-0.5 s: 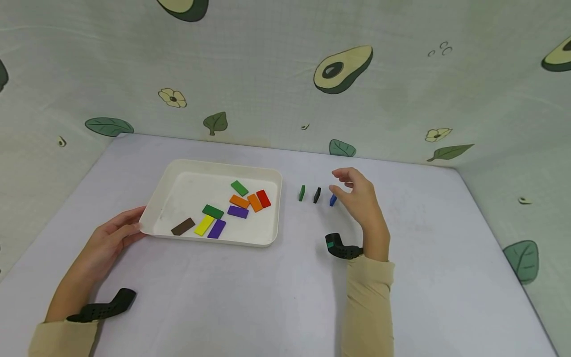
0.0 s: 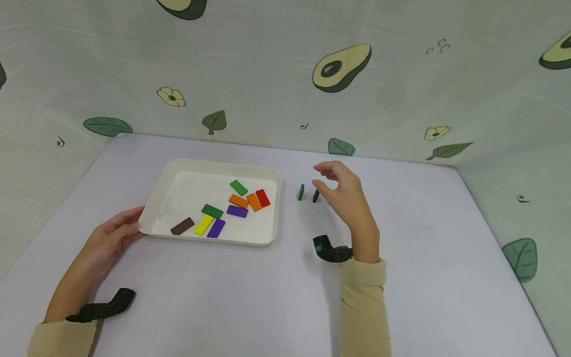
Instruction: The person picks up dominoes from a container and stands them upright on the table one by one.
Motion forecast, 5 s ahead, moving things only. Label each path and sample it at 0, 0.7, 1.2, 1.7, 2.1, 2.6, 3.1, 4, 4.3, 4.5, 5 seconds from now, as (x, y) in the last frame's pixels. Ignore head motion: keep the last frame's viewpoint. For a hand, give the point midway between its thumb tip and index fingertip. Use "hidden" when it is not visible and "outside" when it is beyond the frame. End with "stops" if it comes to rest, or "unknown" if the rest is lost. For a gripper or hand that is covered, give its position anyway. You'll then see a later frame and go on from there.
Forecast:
orange domino: (238, 201) (238, 201) (238, 201) (238, 201) (237, 200) (236, 203) (237, 211) (241, 219) stops
purple domino: (237, 211) (237, 211) (237, 211) (237, 211) (237, 211) (236, 212) (234, 220) (235, 230) stops
right hand: (317, 176) (270, 189) (250, 204) (241, 213) (238, 214) (237, 215) (237, 216) (236, 226) stops

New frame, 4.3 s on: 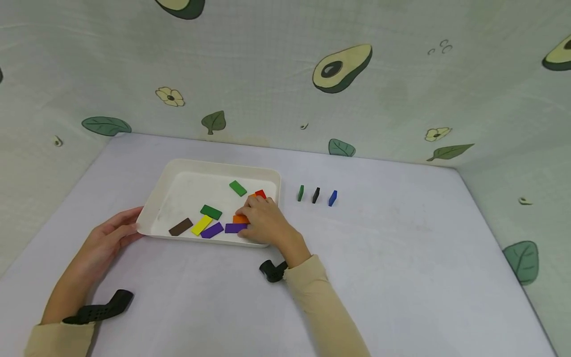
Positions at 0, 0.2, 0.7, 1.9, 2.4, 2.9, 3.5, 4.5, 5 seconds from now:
orange domino: (241, 219) (241, 218) (241, 219) (252, 202) (266, 193) (297, 181) (332, 177) (356, 187) (350, 196)
right hand: (236, 226) (237, 226) (238, 226) (247, 207) (264, 195) (296, 183) (340, 175) (362, 185) (356, 195)

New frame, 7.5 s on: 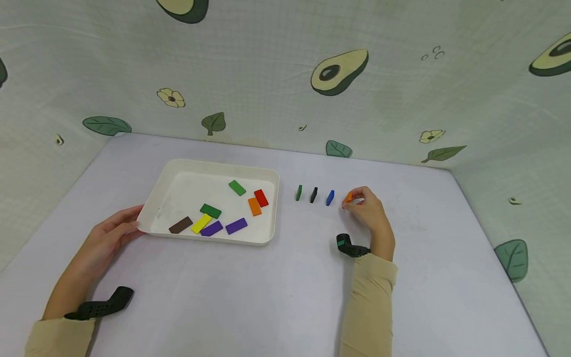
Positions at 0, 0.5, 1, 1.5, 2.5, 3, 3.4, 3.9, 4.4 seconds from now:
right hand: (351, 201) (353, 191) (352, 181) (328, 176) (265, 196) (253, 206) (244, 218) (243, 225) (244, 227)

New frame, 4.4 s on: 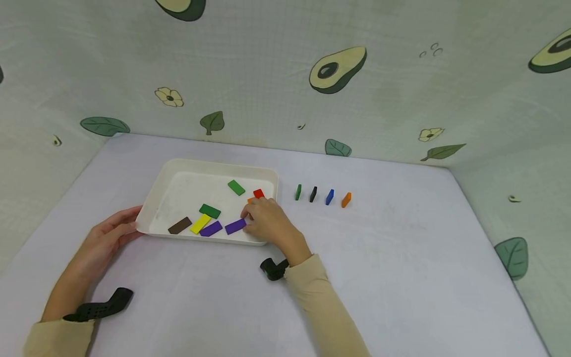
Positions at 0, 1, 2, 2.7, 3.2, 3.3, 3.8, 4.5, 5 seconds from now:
purple domino: (236, 226) (237, 219) (237, 220) (247, 222) (239, 231) (238, 232) (236, 232) (252, 214) (289, 190)
right hand: (243, 226) (243, 220) (243, 219) (248, 221) (240, 230) (238, 232) (235, 234) (252, 219) (295, 191)

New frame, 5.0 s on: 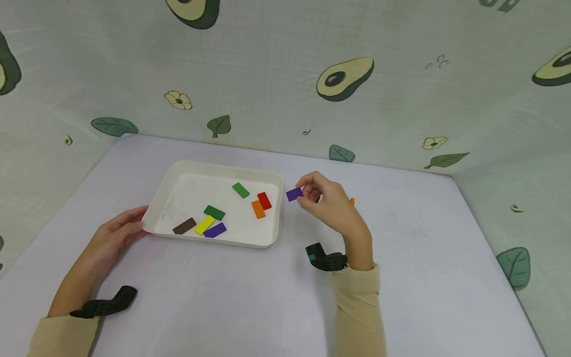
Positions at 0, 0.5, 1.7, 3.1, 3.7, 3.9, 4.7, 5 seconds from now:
purple domino: (294, 194) (343, 184) (367, 204) stops
right hand: (300, 196) (352, 184) (375, 202) (373, 205) (373, 204) (373, 204) (365, 191) (350, 186)

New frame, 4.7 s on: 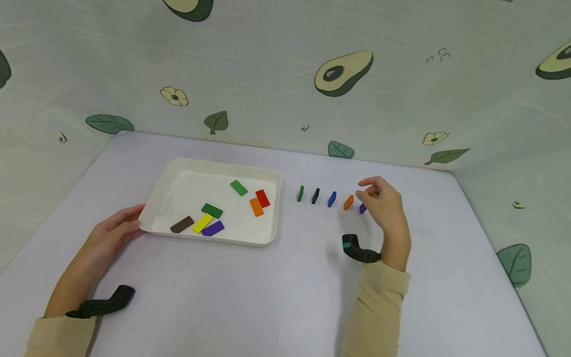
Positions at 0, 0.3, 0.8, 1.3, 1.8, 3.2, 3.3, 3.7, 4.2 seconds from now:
dark green domino: (212, 210) (212, 210) (212, 210) (212, 210) (212, 210) (212, 210) (212, 210) (212, 211) (229, 220)
right hand: (364, 189) (349, 183) (323, 181) (298, 186) (266, 198) (213, 226) (211, 227) (213, 227) (233, 223)

